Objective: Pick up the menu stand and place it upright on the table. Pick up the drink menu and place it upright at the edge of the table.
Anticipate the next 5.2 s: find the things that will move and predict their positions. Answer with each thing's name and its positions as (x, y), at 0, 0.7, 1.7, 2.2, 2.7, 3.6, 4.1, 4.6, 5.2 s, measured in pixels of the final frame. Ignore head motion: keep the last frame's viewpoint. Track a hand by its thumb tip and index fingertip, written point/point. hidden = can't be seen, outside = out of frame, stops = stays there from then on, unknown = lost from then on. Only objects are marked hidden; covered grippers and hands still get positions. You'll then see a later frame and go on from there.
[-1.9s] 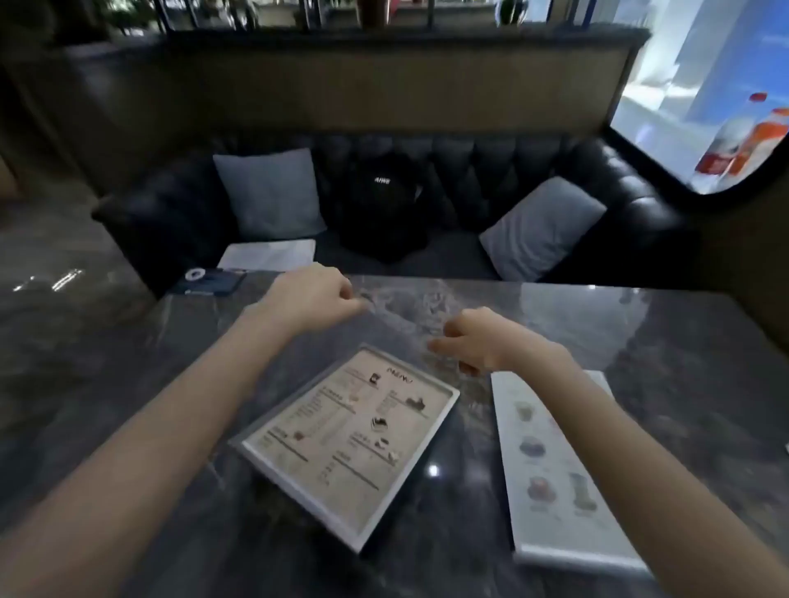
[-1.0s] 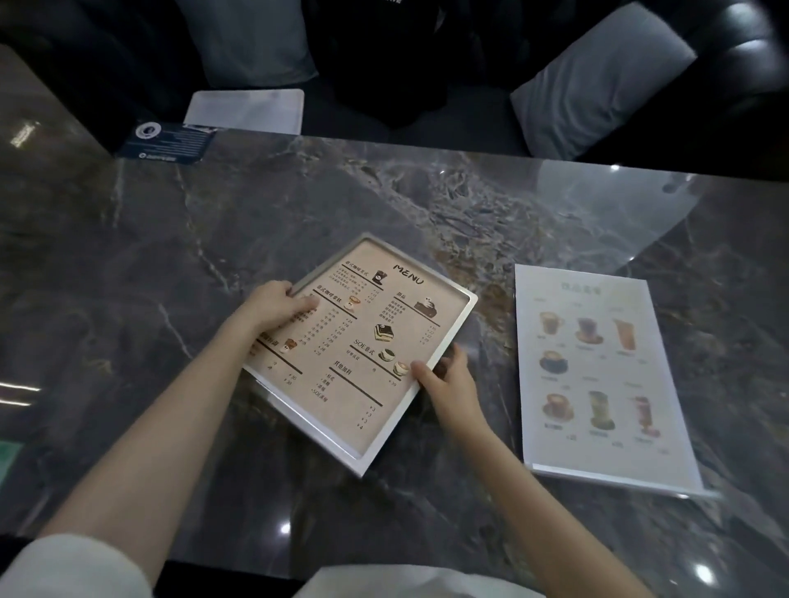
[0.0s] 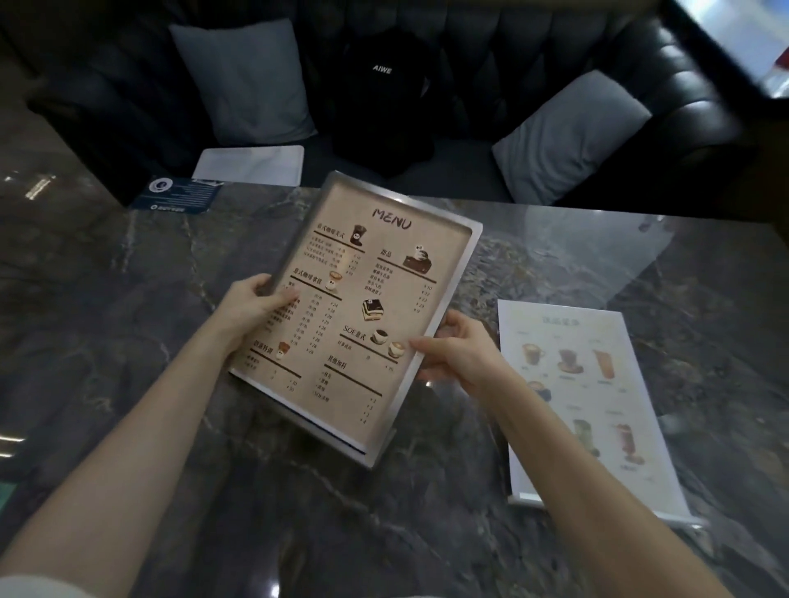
metal-framed brown menu stand: (355, 314) (353, 295) (333, 327) (326, 332) stops
white drink menu in acrylic stand: (582, 399) (582, 399) (582, 399) (582, 399) (582, 399) (578, 400) (675, 336) outside outside
left hand: (306, 290)/(285, 280) (299, 291)/(299, 285) (279, 321)/(279, 305) (305, 358)/(293, 347) (500, 415)/(486, 388) (523, 439)/(506, 435) (597, 365)/(583, 351) outside outside
right hand: (406, 341)/(419, 324) (401, 348)/(414, 328) (383, 386)/(395, 378) (403, 399)/(400, 378) (635, 412)/(630, 391) (669, 494)/(674, 466) (746, 468)/(749, 420) outside outside

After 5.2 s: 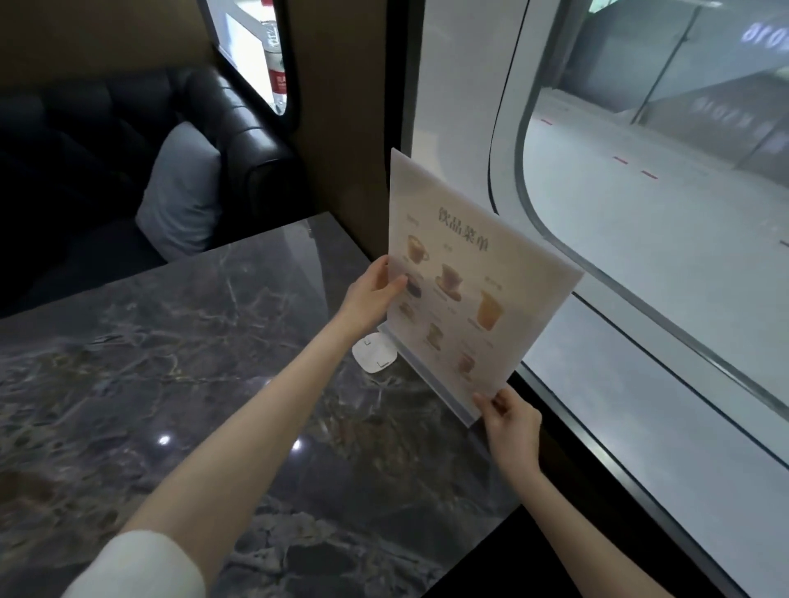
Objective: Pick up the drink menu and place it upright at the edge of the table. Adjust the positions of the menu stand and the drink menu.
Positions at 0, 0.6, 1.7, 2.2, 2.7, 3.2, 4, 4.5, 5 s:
white drink menu in acrylic stand: (449, 302) (454, 315) stops
left hand: (406, 274)/(397, 258) (427, 281)/(405, 269) (347, 388)/(338, 382) (117, 461)/(82, 422) outside outside outside outside outside
right hand: (477, 394)/(476, 377) (481, 400)/(477, 389) (393, 424)/(407, 417) (150, 450)/(162, 402) outside outside outside outside outside

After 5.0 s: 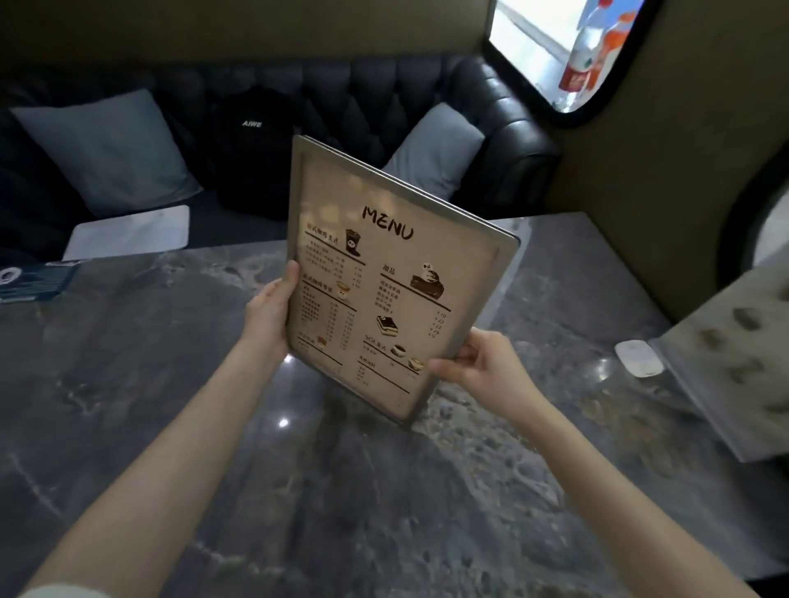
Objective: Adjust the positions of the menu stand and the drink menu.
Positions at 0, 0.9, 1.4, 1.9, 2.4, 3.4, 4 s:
metal-framed brown menu stand: (375, 290) (627, 236) (651, 223) (657, 231) (661, 230) (709, 231) (690, 227)
left hand: (298, 265)/(312, 274) (555, 208)/(558, 221) (592, 196)/(596, 206) (600, 207)/(607, 218) (609, 209)/(594, 215) (626, 285)/(615, 291) (603, 289)/(605, 293)
right hand: (430, 365)/(424, 339) (664, 296)/(670, 281) (668, 285)/(666, 275) (671, 287)/(668, 279) (675, 287)/(671, 279) outside (764, 187)/(759, 196)

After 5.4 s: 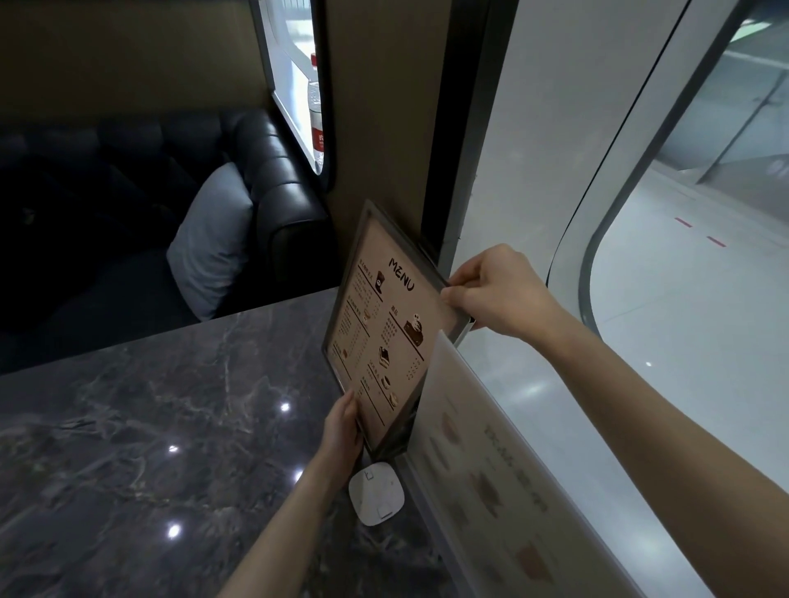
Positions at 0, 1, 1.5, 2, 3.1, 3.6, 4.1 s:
metal-framed brown menu stand: (383, 330) (388, 356) (389, 372) stops
left hand: (357, 396)/(379, 391) (378, 453)/(387, 478) (455, 559)/(431, 498) (438, 573)/(419, 507) (430, 570)/(408, 503) (430, 569)/(406, 505) (420, 557)/(402, 503)
right hand: (439, 285)/(439, 293) (471, 318)/(480, 347) (493, 383)/(494, 396) (517, 365)/(526, 377) (524, 352)/(511, 362) (525, 356)/(512, 365) (507, 353)/(509, 320)

